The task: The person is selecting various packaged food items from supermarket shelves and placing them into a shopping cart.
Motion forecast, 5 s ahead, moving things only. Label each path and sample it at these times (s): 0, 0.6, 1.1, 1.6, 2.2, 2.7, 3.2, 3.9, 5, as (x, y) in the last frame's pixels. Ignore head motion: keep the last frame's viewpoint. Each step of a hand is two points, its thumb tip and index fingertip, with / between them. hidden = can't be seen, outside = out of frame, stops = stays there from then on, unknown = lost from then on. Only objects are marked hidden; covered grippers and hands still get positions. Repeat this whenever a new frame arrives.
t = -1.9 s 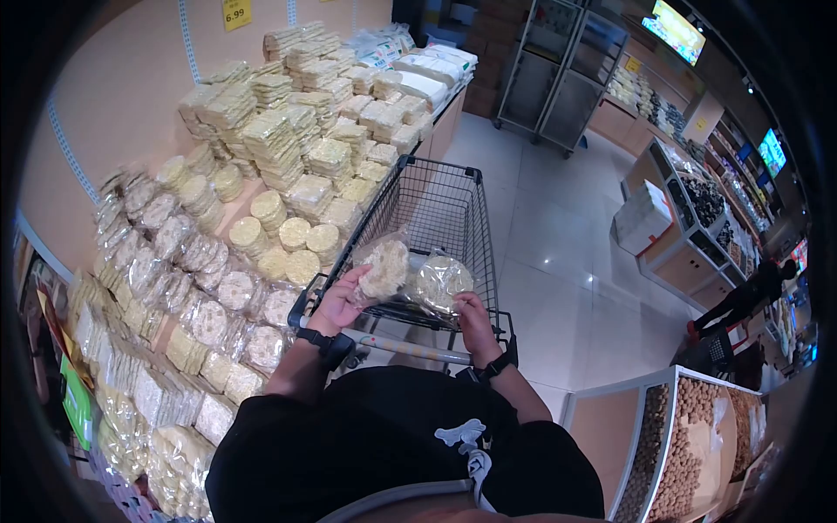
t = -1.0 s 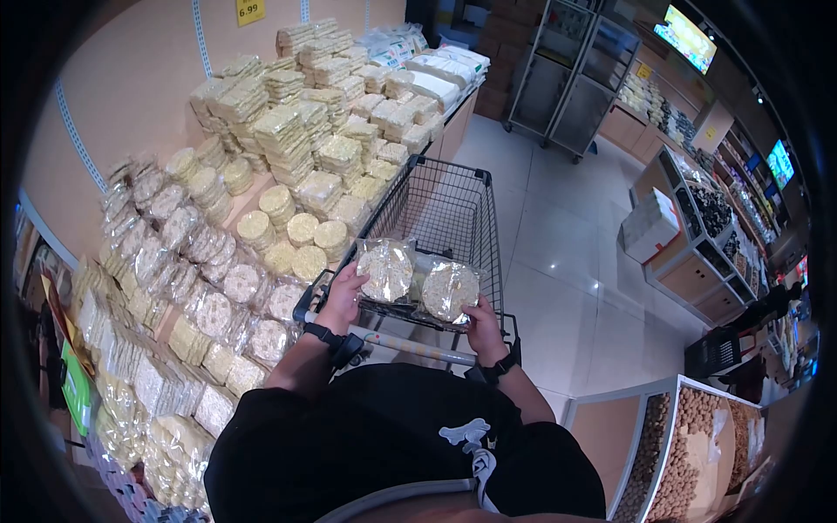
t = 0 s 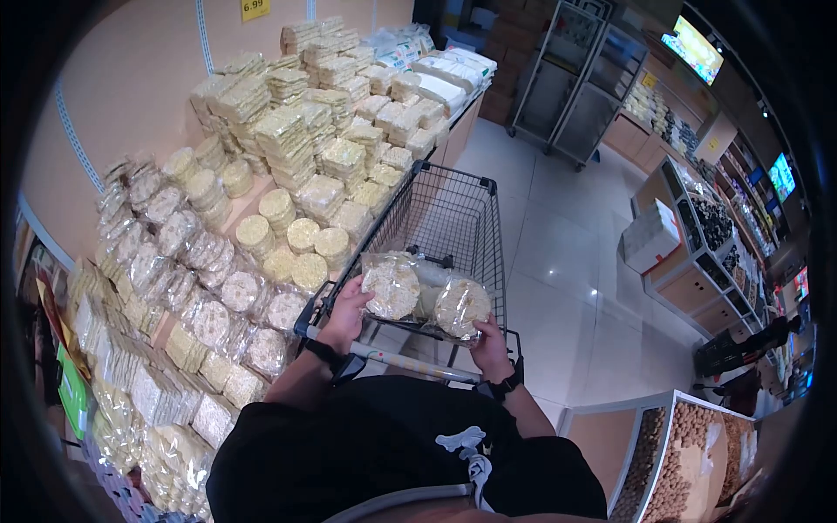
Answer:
round wrapped rice cake pack: (390, 288) (343, 252) (274, 241) (194, 267) (148, 291) (205, 322) stops
round wrapped rice cake pack: (462, 307) (466, 308) (467, 304) (458, 297) (361, 276) (374, 274) stops
round wrapped rice cake pack: (146, 263) (146, 263) (146, 263) (146, 263) (146, 263) (146, 263) (146, 263) (146, 259) (161, 272)
left hand: (373, 292)/(375, 274) (321, 259)/(323, 243) (261, 250)/(246, 232) (193, 280)/(176, 269) (145, 303)/(134, 292) (201, 332)/(197, 329) (202, 327)/(174, 318) (151, 283)/(138, 263) (151, 291)/(159, 281)
right hand: (477, 323)/(477, 305) (482, 322)/(484, 303) (482, 322)/(486, 304) (470, 311)/(474, 292) (379, 280)/(376, 269) (390, 280)/(387, 274) (391, 280)/(388, 275) (389, 280)/(383, 273) (385, 279)/(381, 270)

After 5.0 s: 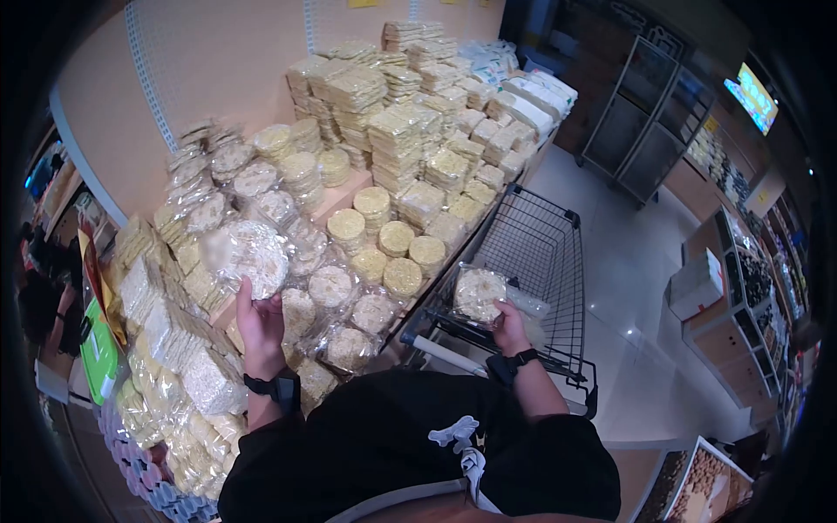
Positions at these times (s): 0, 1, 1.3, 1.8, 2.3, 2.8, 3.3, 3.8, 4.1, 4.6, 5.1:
round wrapped rice cake pack: (479, 293) (579, 351) (573, 348) (562, 336) (513, 314) (534, 313) (559, 301) (540, 322) (536, 332) (535, 334) (531, 341)
round wrapped rice cake pack: (251, 258) (512, 311) (514, 313) (514, 322) (506, 326) (529, 325) (556, 308) (538, 327) (534, 336) (534, 338) (529, 344)
left hand: (247, 279)/(256, 269) (500, 324)/(501, 309) (504, 326)/(505, 313) (505, 320)/(507, 316) (490, 305)/(508, 309) (502, 319)/(511, 319) (493, 311)/(499, 311) (489, 310)/(495, 310) (487, 314)/(493, 313) (480, 317)/(487, 317) (480, 323)/(487, 323)
right hand: (492, 299)/(486, 289) (589, 365)/(580, 350) (584, 362)/(576, 348) (580, 345)/(574, 331) (522, 325)/(534, 305) (546, 319)/(555, 293) (562, 297)/(576, 277) (544, 324)/(551, 316) (540, 330)/(549, 326) (542, 329)/(546, 329) (540, 334)/(541, 337)

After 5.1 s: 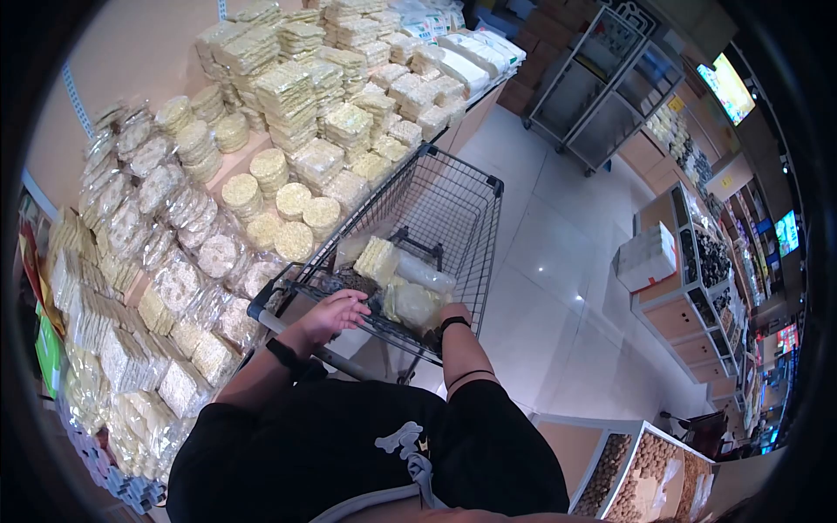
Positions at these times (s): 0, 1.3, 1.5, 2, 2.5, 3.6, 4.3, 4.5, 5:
wire shopping cart: (416, 246) (417, 264) (416, 267) (420, 269) (407, 270) (374, 335) (354, 389) (346, 410) (333, 434)
left hand: (351, 297)/(363, 296) (314, 313)/(309, 316) (314, 314)/(304, 322) (315, 314)/(306, 321) (312, 330)/(304, 332) (262, 417)/(260, 407) (247, 483)/(244, 470) (250, 511)/(246, 497) outside
right hand: (449, 307)/(451, 310) (496, 382)/(494, 375) (460, 397)/(465, 397) (461, 390)/(470, 398) (452, 385)/(459, 394) (409, 472)/(417, 480) outside outside outside

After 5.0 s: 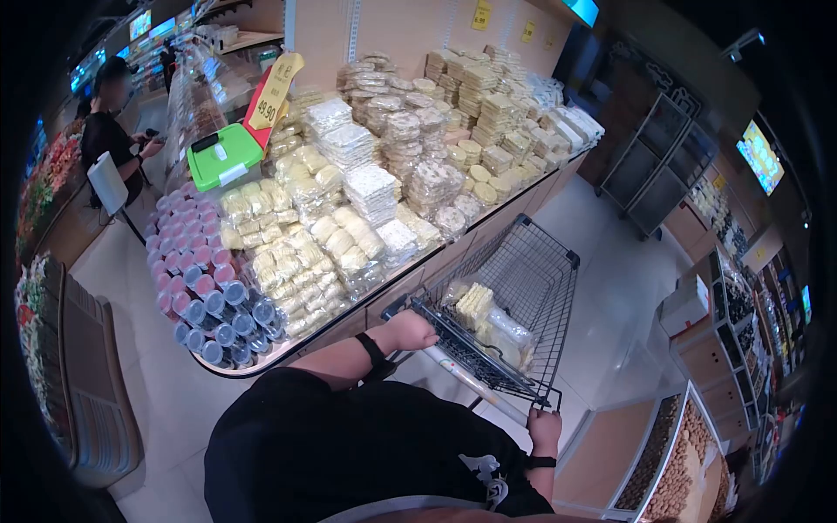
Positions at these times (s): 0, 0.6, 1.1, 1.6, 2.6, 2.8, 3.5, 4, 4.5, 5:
clear bag of six noodle bundles: (348, 241) (348, 241) (348, 238) (345, 239) (392, 268) (416, 290) (472, 324) (510, 322) (486, 342) (478, 350)
left hand: (434, 340)/(422, 340) (310, 231)/(312, 231) (317, 234)/(314, 221) (317, 236)/(316, 223) (334, 237)/(377, 243) (367, 271)/(403, 270) (429, 305)/(461, 307) (494, 294)/(501, 296) (478, 330)/(487, 318) (456, 336)/(462, 324)
right hand: (535, 409)/(532, 421) (469, 346)/(473, 347) (351, 253)/(357, 260) (358, 237)/(358, 241) (442, 263)/(437, 243) (480, 287)/(463, 279) (534, 352)/(532, 325) (547, 346)/(556, 330) (506, 362)/(513, 352) (498, 372)/(497, 372)

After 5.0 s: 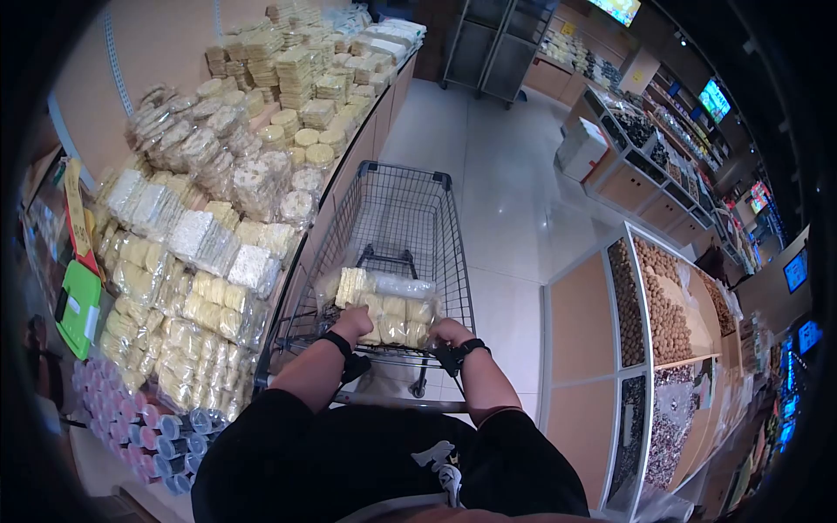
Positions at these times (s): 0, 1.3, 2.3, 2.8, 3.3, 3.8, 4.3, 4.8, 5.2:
wire shopping cart: (396, 258) (417, 264) (476, 191) (498, 162) (522, 140) (538, 124) (549, 111) (559, 103) (562, 97)
clear bag of six noodle bundles: (396, 320) (524, 168) stops
left hand: (366, 324)/(365, 307) (321, 383)/(320, 375) (405, 235)/(408, 229) (439, 179)/(441, 178) (490, 148)/(489, 148) (518, 122)/(516, 123) (529, 108)/(527, 109) (548, 100)/(545, 101) (550, 92)/(549, 93)
right hand: (428, 334)/(428, 332) (475, 393)/(480, 401) (525, 258)/(528, 270) (540, 207)/(539, 218) (564, 177)/(564, 185) (573, 148)/(574, 156) (579, 133)/(580, 139) (587, 124)/(588, 129) (587, 113)/(587, 118)

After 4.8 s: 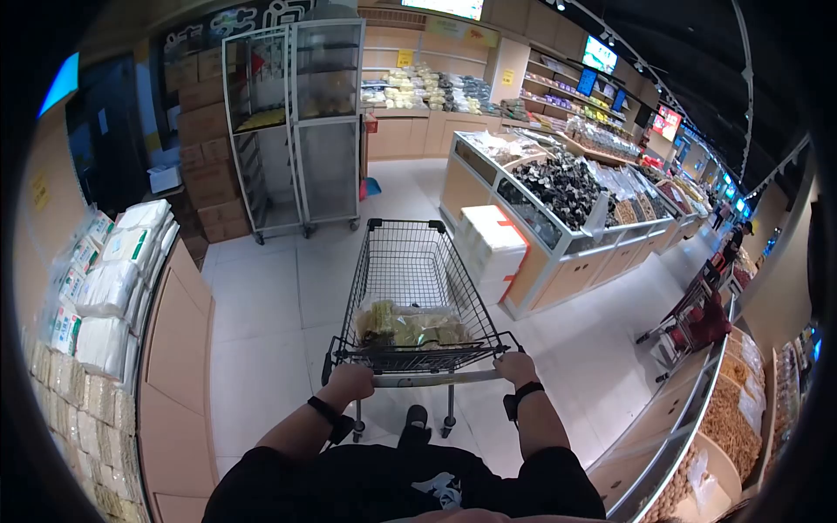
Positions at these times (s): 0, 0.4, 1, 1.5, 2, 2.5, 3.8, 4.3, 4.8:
wire shopping cart: (409, 298) (419, 232) (409, 178) (404, 153) (406, 133) (408, 121) (427, 106) (434, 102) (445, 101)
left hand: (366, 386)/(363, 384) (375, 299)/(373, 299) (366, 216)/(366, 217) (372, 181)/(372, 183) (381, 156)/(381, 158) (388, 137)/(387, 139) (401, 114)/(401, 115) (408, 109)/(408, 110) (423, 106)/(423, 107)
right hand: (494, 364)/(500, 368) (482, 286)/(487, 294) (448, 210)/(454, 218) (441, 182)/(446, 189) (438, 156)/(442, 163) (435, 137)/(438, 143) (434, 117)/(438, 122) (437, 113)/(439, 116) (444, 111)/(449, 115)

